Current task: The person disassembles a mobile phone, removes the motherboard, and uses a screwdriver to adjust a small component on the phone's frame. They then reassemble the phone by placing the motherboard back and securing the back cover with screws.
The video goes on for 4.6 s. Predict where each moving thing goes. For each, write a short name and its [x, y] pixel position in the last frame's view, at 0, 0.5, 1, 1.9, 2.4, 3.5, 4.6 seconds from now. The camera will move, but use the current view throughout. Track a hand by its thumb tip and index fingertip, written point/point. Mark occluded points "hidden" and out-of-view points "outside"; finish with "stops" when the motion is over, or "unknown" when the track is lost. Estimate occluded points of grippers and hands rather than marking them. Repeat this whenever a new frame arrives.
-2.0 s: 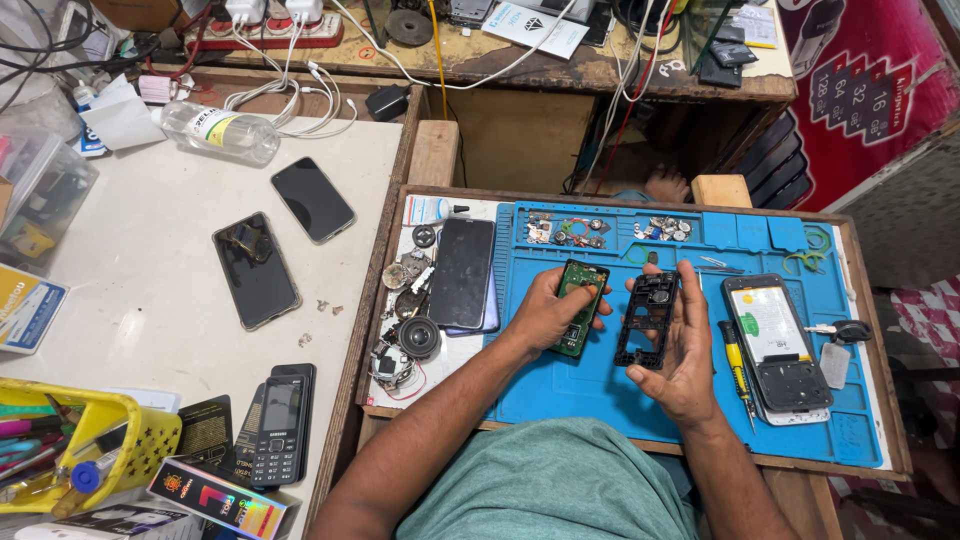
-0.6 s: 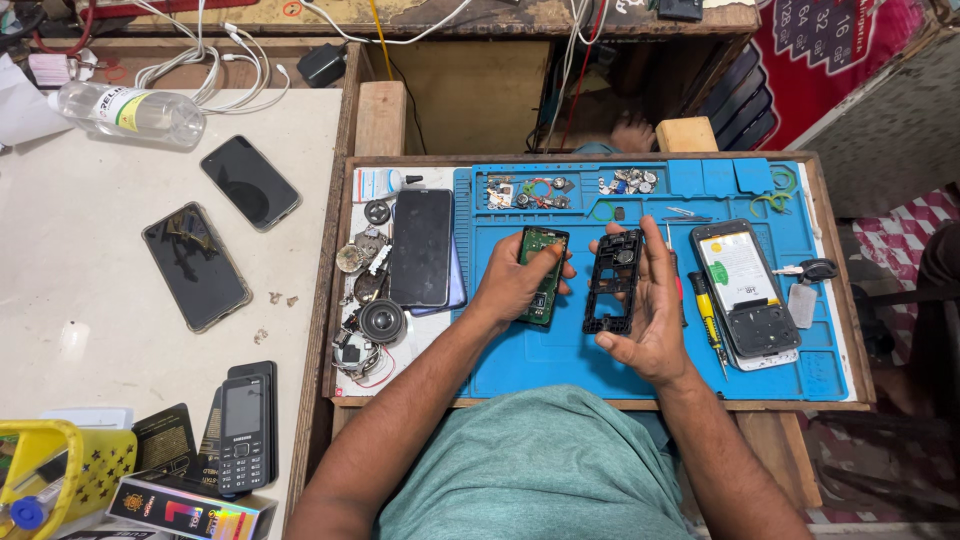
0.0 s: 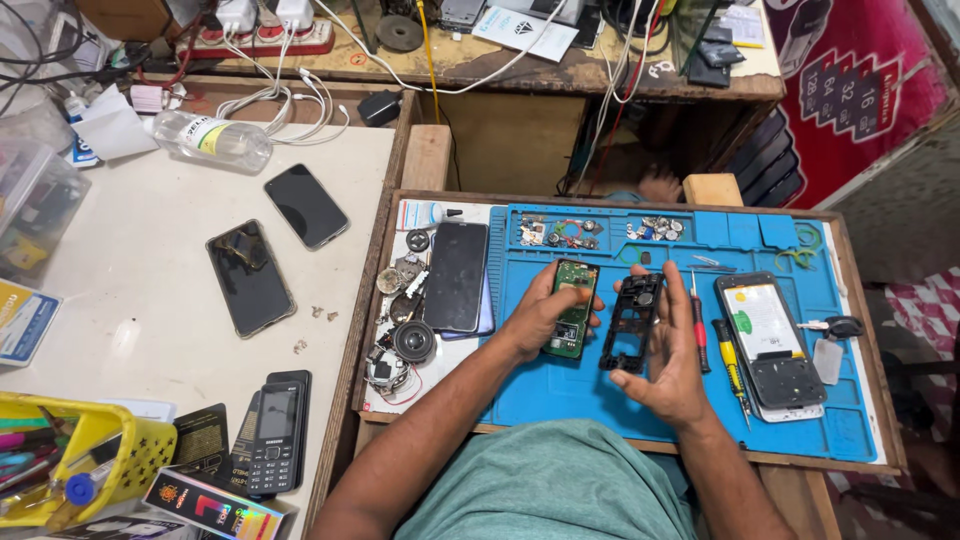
phone body with green motherboard: [570, 309] [573, 306] [582, 321] [594, 318] [590, 314] [587, 304] [588, 296]
black plastic phone frame: [631, 322] [613, 325] [600, 328] [601, 319] [596, 315] [587, 304] [588, 296]
left hand: [587, 286]/[593, 274] [584, 302]/[596, 260] [591, 331]/[608, 261] [600, 353]/[616, 262] [612, 348]/[611, 263] [598, 289]/[618, 274] [591, 284]/[615, 269]
right hand: [611, 376]/[671, 263] [587, 379]/[652, 270] [578, 383]/[629, 276] [582, 385]/[620, 284] [579, 388]/[614, 286] [607, 341]/[637, 293] [609, 336]/[606, 344]

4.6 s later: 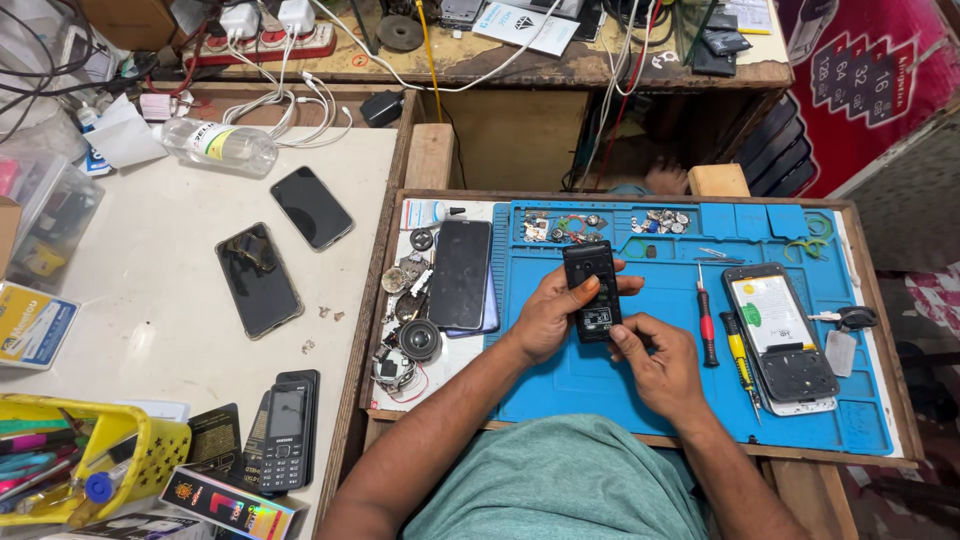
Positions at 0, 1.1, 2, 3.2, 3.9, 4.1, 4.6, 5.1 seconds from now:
phone body with green motherboard: [593, 291] [635, 314] [632, 290] [637, 293] [625, 285] [630, 288] [626, 320] [632, 329]
black plastic phone frame: [593, 291] [635, 314] [632, 290] [637, 293] [625, 285] [630, 288] [626, 320] [632, 329]
left hand: [594, 278]/[618, 263] [616, 314]/[623, 296] [596, 283]/[600, 266] [608, 293]/[611, 262] [619, 321]/[621, 264] [620, 317]/[625, 276] [613, 314]/[622, 302] [617, 325]/[632, 308]
right hand: [614, 330]/[612, 338] [643, 316]/[652, 305] [670, 306]/[668, 302] [685, 297]/[680, 287] [626, 325]/[639, 294] [625, 324]/[638, 292] [645, 316]/[655, 286] [638, 317]/[644, 308]

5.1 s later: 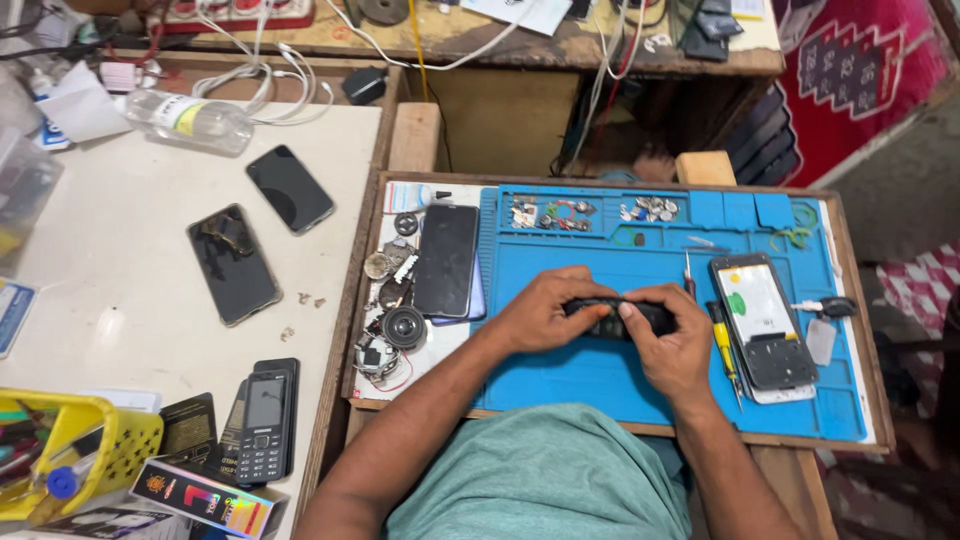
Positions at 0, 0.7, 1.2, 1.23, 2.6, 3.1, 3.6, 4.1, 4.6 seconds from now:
phone body with green motherboard: [618, 318] [638, 293] [633, 291] [633, 290] [595, 281] [591, 297] [596, 297] [587, 292] [592, 306]
black plastic phone frame: [618, 318] [638, 293] [633, 291] [633, 290] [595, 281] [591, 297] [596, 297] [590, 292] [594, 305]
red and black screwdriver: [689, 279] [689, 279] [689, 279] [689, 279] [689, 279] [689, 279] [689, 279] [689, 279] [738, 267]
left hand: [604, 314]/[619, 297] [601, 284]/[606, 272] [594, 278]/[598, 274] [594, 276]/[597, 271] [596, 302]/[590, 279] [599, 331]/[598, 301] [604, 329]/[604, 289] [593, 316]/[602, 266] [593, 332]/[606, 281]
right hand: [625, 306]/[631, 296] [655, 288]/[660, 278] [653, 291]/[663, 269] [657, 290]/[665, 269] [640, 299]/[634, 310] [628, 307]/[627, 318] [619, 312]/[630, 317] [693, 332]/[717, 316] [691, 333]/[707, 307]

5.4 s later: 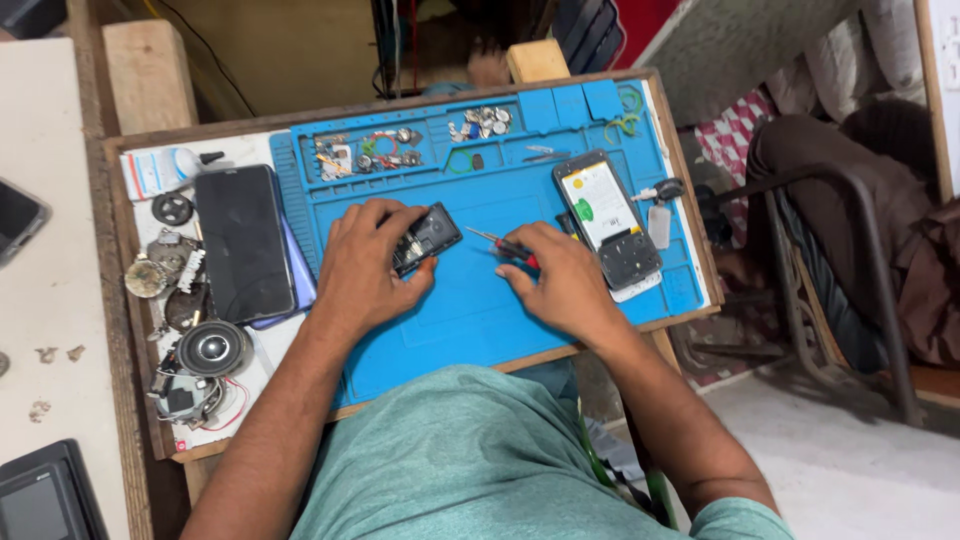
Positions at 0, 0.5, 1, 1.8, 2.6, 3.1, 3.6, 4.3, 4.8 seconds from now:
phone body with green motherboard: [415, 243] [407, 244] [405, 241] [403, 240] [403, 243] [407, 246] [419, 249] [419, 266] [410, 267]
black plastic phone frame: [418, 241] [410, 242] [408, 239] [406, 238] [406, 241] [410, 244] [422, 249] [422, 265] [414, 266]
red and black screwdriver: [510, 249] [493, 235] [497, 230] [465, 234] [539, 140] [544, 125] [553, 155] [369, 135] [375, 119]
left hand: [428, 267]/[422, 211] [425, 266]/[417, 214] [424, 264]/[413, 209] [422, 267]/[411, 210] [423, 267]/[413, 213] [423, 268]/[415, 214] [431, 277]/[438, 229] [435, 293]/[435, 245] [426, 267]/[416, 222]
right hand: [502, 273]/[510, 250] [495, 260]/[493, 237] [500, 255]/[504, 241] [493, 258]/[485, 241] [546, 155]/[540, 136] [541, 153]/[548, 133] [550, 170]/[557, 165] [386, 141]/[369, 122] [381, 120]/[382, 106]

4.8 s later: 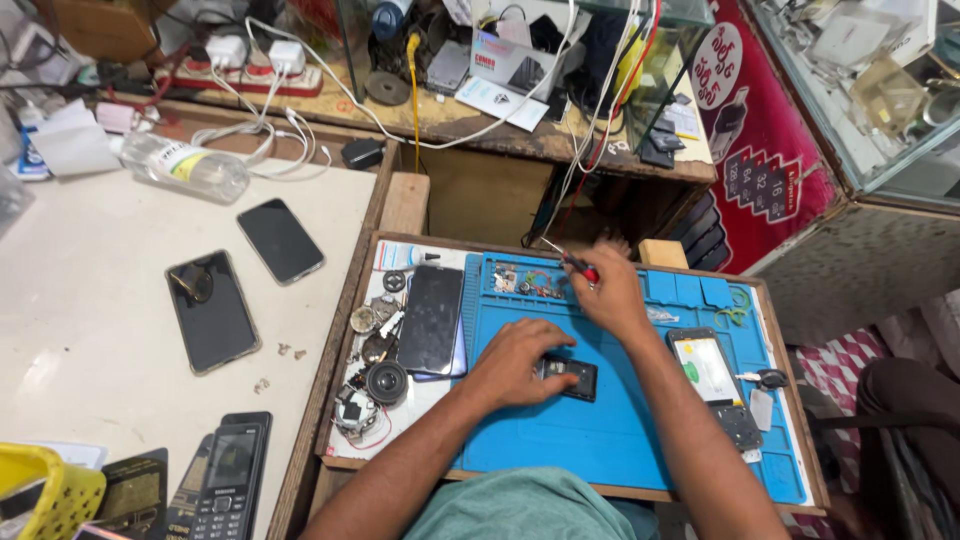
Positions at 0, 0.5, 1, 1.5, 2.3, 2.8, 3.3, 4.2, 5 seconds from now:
red and black screwdriver: [576, 264] [551, 302] [561, 318] [563, 316] [570, 314] [586, 301] [588, 286] [627, 375] [626, 373]
left hand: [571, 379]/[571, 343] [549, 293]/[554, 280] [541, 310]/[550, 300] [541, 312]/[551, 301] [545, 309]/[545, 298] [555, 318]/[551, 305] [575, 406]/[571, 364] [567, 418]/[577, 368] [567, 417]/[576, 368]
right hand: [568, 266]/[570, 258] [549, 307]/[544, 287] [559, 322]/[552, 303] [557, 325]/[553, 307] [550, 315]/[554, 306] [558, 300]/[563, 296] [577, 291]/[583, 288] [608, 387]/[609, 377] [608, 387]/[608, 372]

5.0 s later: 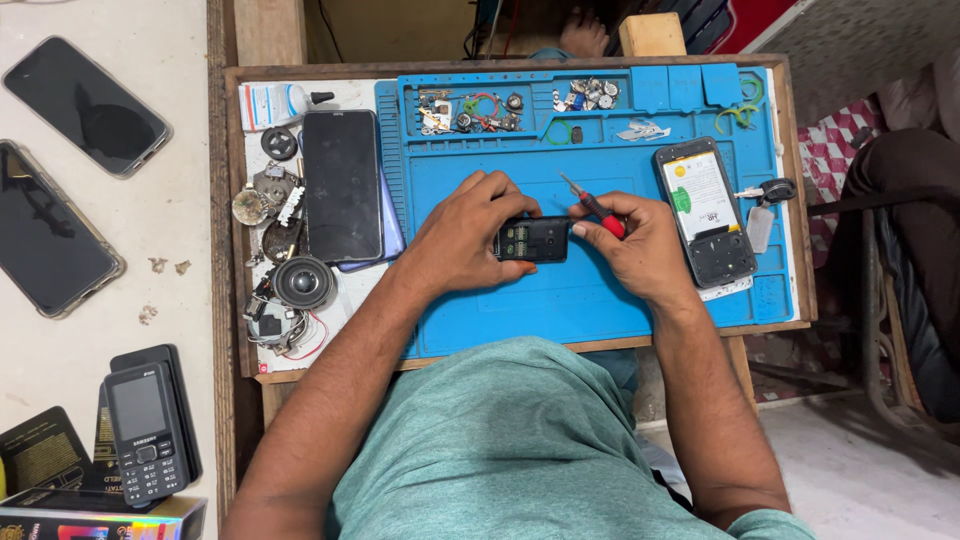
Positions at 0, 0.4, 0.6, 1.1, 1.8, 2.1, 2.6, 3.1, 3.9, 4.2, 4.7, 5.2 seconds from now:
phone body with green motherboard: [522, 240] [514, 248] [514, 249] [503, 248] [522, 254] stops
black plastic phone frame: [525, 240] [517, 248] [517, 249] [506, 248] [522, 254] stops
red and black screwdriver: [597, 210] [612, 196] [580, 204] [542, 199] [573, 203] [575, 212] [575, 212] [580, 199] [581, 204] [567, 196] [512, 201] [515, 193]
left hand: [528, 277]/[534, 217] [519, 283]/[522, 224] [519, 285]/[522, 226] [515, 283]/[512, 224] [541, 215]/[545, 200] [544, 217]/[552, 211] [543, 225]/[542, 220] [522, 189]/[521, 204] [504, 157]/[507, 170] [514, 166]/[515, 164] [498, 193]/[495, 191] [515, 182]/[521, 184]
right hand: [575, 230]/[575, 212] [598, 201]/[597, 191] [574, 208]/[567, 194] [551, 214]/[548, 198] [553, 211]/[558, 205] [558, 218]/[560, 212] [549, 222]/[560, 212] [592, 188]/[557, 195] [601, 183]/[559, 199] [573, 189]/[551, 167] [527, 206]/[518, 168] [651, 258]/[673, 231]

